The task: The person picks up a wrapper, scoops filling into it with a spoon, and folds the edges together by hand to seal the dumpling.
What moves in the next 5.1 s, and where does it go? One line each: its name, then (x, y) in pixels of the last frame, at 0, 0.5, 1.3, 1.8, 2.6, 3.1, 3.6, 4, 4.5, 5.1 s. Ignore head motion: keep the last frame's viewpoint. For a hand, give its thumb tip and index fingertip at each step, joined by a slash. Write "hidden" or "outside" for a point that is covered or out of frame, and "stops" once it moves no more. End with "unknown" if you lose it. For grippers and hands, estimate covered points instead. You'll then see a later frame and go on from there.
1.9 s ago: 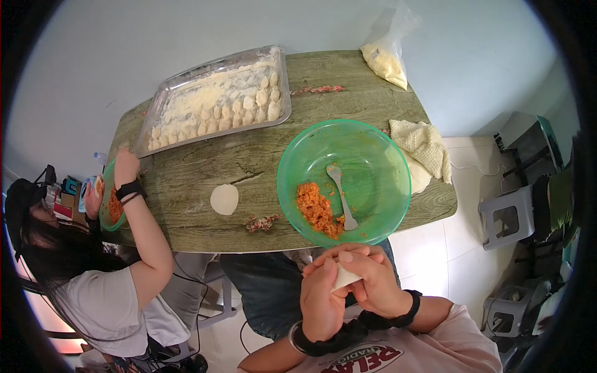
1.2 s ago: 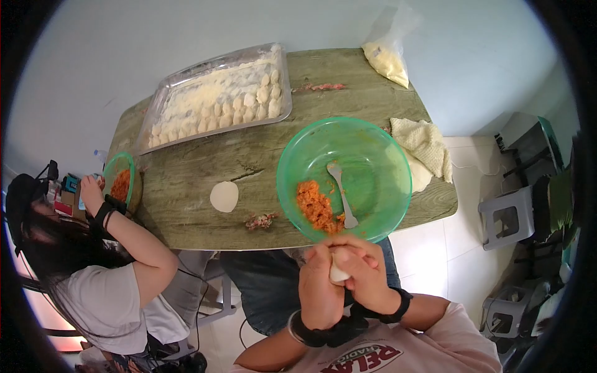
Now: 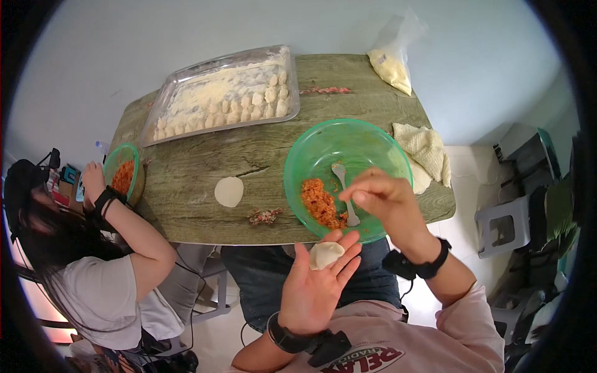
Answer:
folded dumpling: (326, 255) (304, 263) (303, 264) (301, 263) (299, 261) (309, 257) (307, 254) (306, 254) (315, 258) (316, 274)
left hand: (295, 243)/(340, 232) (275, 253)/(317, 239) (276, 256)/(313, 243) unknown
right hand: (354, 197)/(346, 196) (335, 182)/(333, 185) (338, 195)/(339, 197) (341, 194)/(341, 198) (406, 175)/(395, 174) (431, 181)/(425, 179) (420, 182)/(416, 179) (425, 200)/(420, 183) (421, 205)/(421, 190) (421, 204)/(425, 193)

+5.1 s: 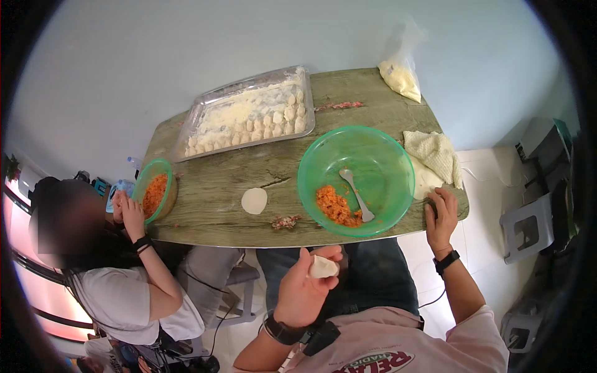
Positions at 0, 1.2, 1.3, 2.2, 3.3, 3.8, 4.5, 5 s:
left hand: (299, 251)/(333, 249) (283, 101)/(279, 98) (284, 100)/(279, 97) (281, 106)/(280, 102) (300, 79)/(298, 71) (327, 233)/(331, 222) (327, 260)/(331, 247) (328, 260)/(335, 248)
right hand: (430, 206)/(432, 195) (427, 208)/(430, 199) (429, 202)/(431, 194) (429, 199)/(429, 192) (428, 206)/(432, 193) (445, 178)/(440, 169) (434, 188)/(434, 167) (431, 179)/(430, 167)

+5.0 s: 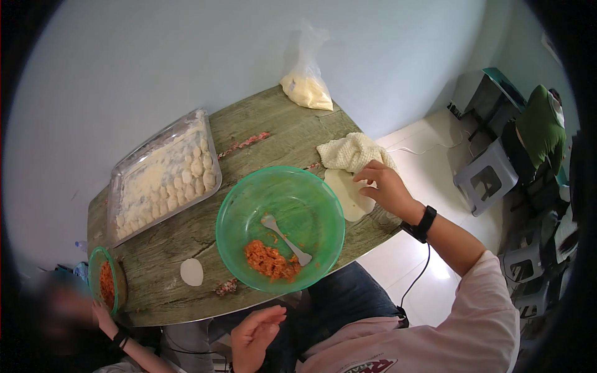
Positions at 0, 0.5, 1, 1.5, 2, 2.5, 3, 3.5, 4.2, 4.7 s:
round dumpling wrapper: (340, 182) (340, 182) (340, 182) (340, 182) (352, 185) (341, 187) (338, 180) (338, 181) (351, 163) (252, 309)
right hand: (363, 196)/(358, 185) (352, 185)/(345, 176) (335, 195)/(321, 184) (330, 187)/(328, 188) (335, 186)/(332, 182) (330, 193)/(325, 181) (331, 185)/(326, 174) (337, 182)/(334, 179) (353, 145)/(345, 145) (300, 245)/(295, 238)

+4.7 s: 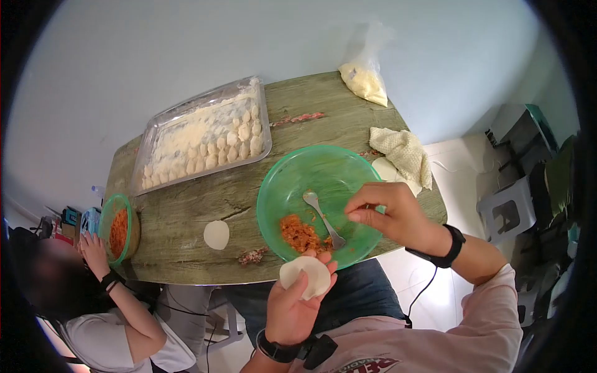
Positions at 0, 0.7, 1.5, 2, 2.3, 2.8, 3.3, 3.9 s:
round dumpling wrapper: (305, 277) (271, 301) (286, 290) (303, 283) (305, 286) (306, 289) (298, 295) (301, 269)
metal spoon: (325, 219) (314, 210) (336, 195) (345, 226) (345, 233) (350, 246) (350, 237) (336, 255)
left hand: (303, 271)/(312, 253) (268, 297)/(278, 282) (285, 286)/(294, 271) (303, 279)/(312, 263) (305, 283)/(313, 267) (304, 287)/(314, 270) (298, 293)/(307, 274) (264, 263)/(302, 244)
right hand: (353, 223)/(349, 214) (324, 226)/(330, 220) (351, 188)/(354, 188) (364, 219)/(360, 216) (372, 231)/(364, 226) (374, 247)/(365, 241) (368, 227)/(366, 231) (371, 259)/(362, 250)

